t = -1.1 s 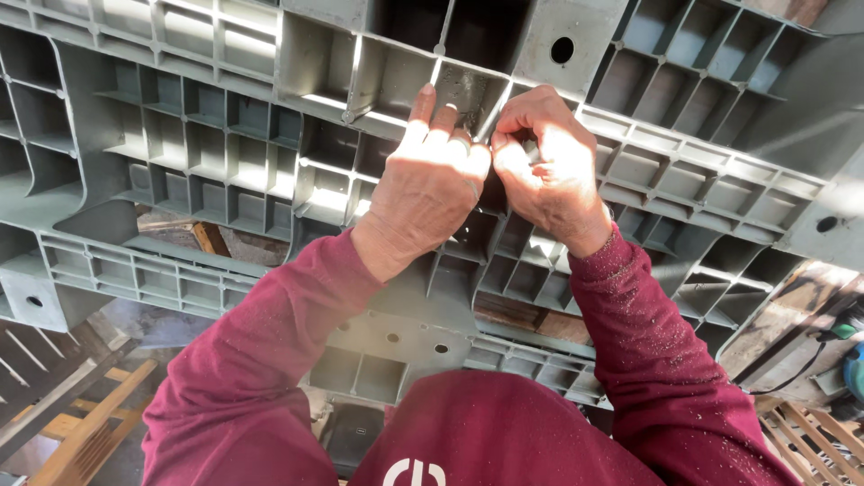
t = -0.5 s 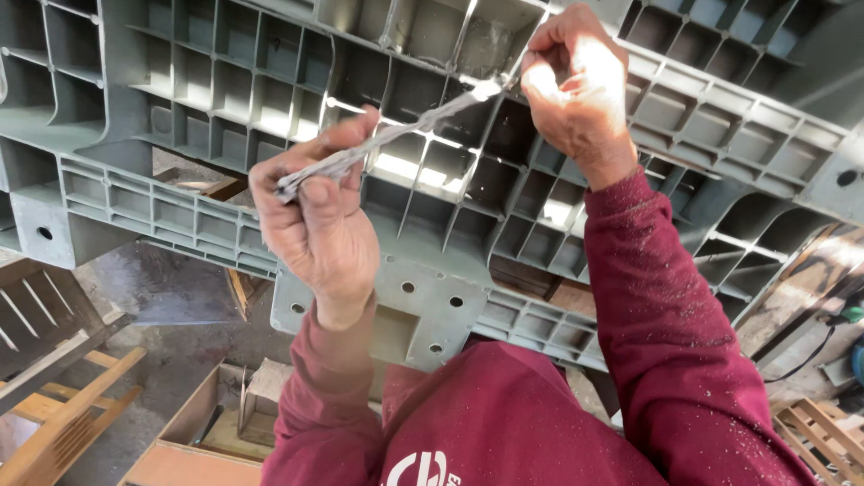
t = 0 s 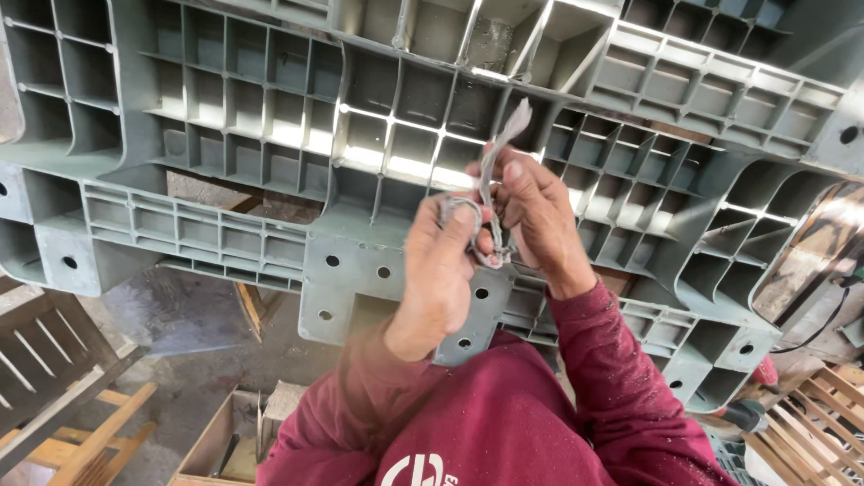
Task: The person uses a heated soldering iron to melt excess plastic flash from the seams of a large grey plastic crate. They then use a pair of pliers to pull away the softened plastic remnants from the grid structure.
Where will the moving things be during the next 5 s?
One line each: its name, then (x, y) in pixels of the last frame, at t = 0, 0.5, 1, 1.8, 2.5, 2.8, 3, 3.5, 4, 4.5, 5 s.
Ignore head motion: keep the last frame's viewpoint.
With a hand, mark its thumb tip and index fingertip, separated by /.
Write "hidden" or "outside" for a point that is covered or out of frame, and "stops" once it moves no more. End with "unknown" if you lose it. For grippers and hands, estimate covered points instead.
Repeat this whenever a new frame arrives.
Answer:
light grey cloth rag: (489, 203) (477, 150) (485, 132) (513, 105) (562, 49) (518, 74) (515, 57) (601, 87) (843, 317) outside outside
left hand: (460, 210)/(464, 197) (468, 159)/(472, 140) (483, 152)/(475, 120) (504, 125)/(516, 85) (519, 104)/outside (515, 91)/outside (517, 88)/outside (502, 82)/outside (841, 349)/(851, 301) outside outside
right hand: (512, 172)/(493, 156) (473, 188)/(483, 158) (503, 132)/(500, 128) (501, 109)/(498, 97) (576, 80)/(577, 79) (526, 64)/(521, 63) (535, 63)/(522, 63) (611, 146)/(611, 134) (832, 334)/(849, 315) outside outside

